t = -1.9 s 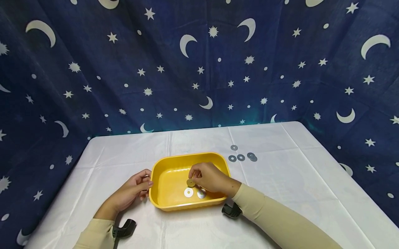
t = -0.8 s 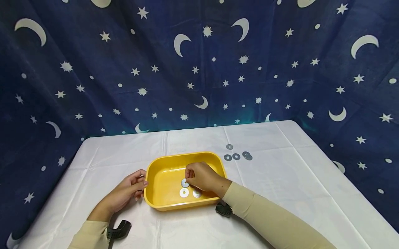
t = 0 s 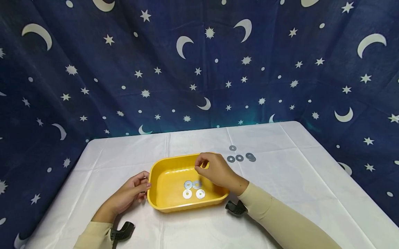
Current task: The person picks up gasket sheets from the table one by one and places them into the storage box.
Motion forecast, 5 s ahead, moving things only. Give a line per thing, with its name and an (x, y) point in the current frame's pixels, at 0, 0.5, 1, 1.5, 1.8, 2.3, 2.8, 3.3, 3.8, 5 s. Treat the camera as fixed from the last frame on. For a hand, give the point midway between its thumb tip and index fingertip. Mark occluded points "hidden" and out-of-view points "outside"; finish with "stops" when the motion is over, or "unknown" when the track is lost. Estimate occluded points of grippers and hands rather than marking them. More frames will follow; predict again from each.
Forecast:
right hand: (197, 170) (215, 161) (234, 148) (235, 151) (233, 152) (232, 158) (233, 161) (233, 165) stops

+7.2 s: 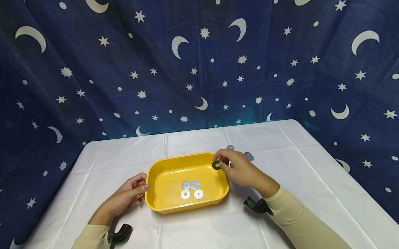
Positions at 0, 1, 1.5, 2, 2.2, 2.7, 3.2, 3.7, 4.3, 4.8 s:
metal washer gasket: (216, 165) (205, 177) (196, 183) (180, 188) (174, 188) (175, 191) (176, 197) stops
right hand: (218, 164) (206, 177) (197, 182) (181, 187) (176, 187) (175, 190) (178, 194) stops

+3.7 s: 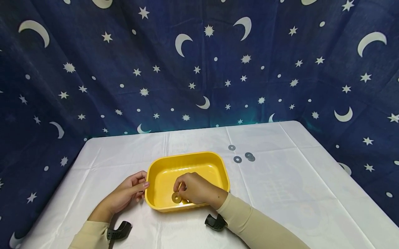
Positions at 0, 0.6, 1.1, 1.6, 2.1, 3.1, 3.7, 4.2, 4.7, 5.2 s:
right hand: (178, 195) (177, 195) (176, 194) (176, 193) (176, 193) (188, 173) (211, 164) (224, 156) (232, 152) (235, 153)

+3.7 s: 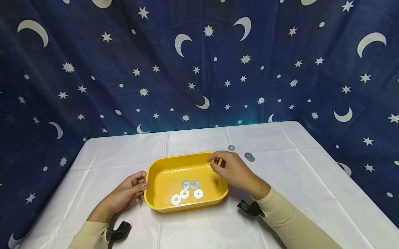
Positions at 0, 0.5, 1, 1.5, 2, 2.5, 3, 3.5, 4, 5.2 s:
right hand: (211, 165) (224, 156) (231, 152) (235, 154) (237, 156) (237, 158) (238, 160) (239, 162) (240, 161) (233, 160)

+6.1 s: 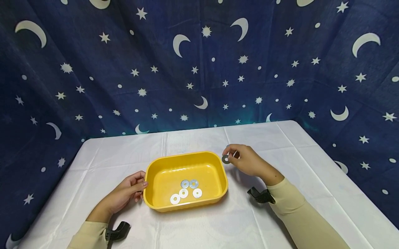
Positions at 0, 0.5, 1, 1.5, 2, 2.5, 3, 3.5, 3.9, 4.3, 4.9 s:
metal washer gasket: (226, 159) (222, 161) (207, 169) (193, 171) (179, 175) (173, 178) (176, 184) stops
right hand: (228, 158) (222, 160) (208, 167) (194, 171) (181, 175) (175, 178) (177, 183) (179, 183) (179, 183) (180, 184) (183, 165)

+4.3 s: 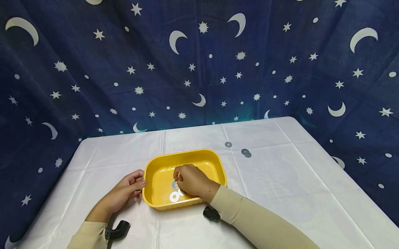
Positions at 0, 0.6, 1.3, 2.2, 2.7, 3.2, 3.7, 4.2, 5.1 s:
right hand: (178, 182) (182, 164) (224, 145) (244, 144) (247, 148) (247, 151) stops

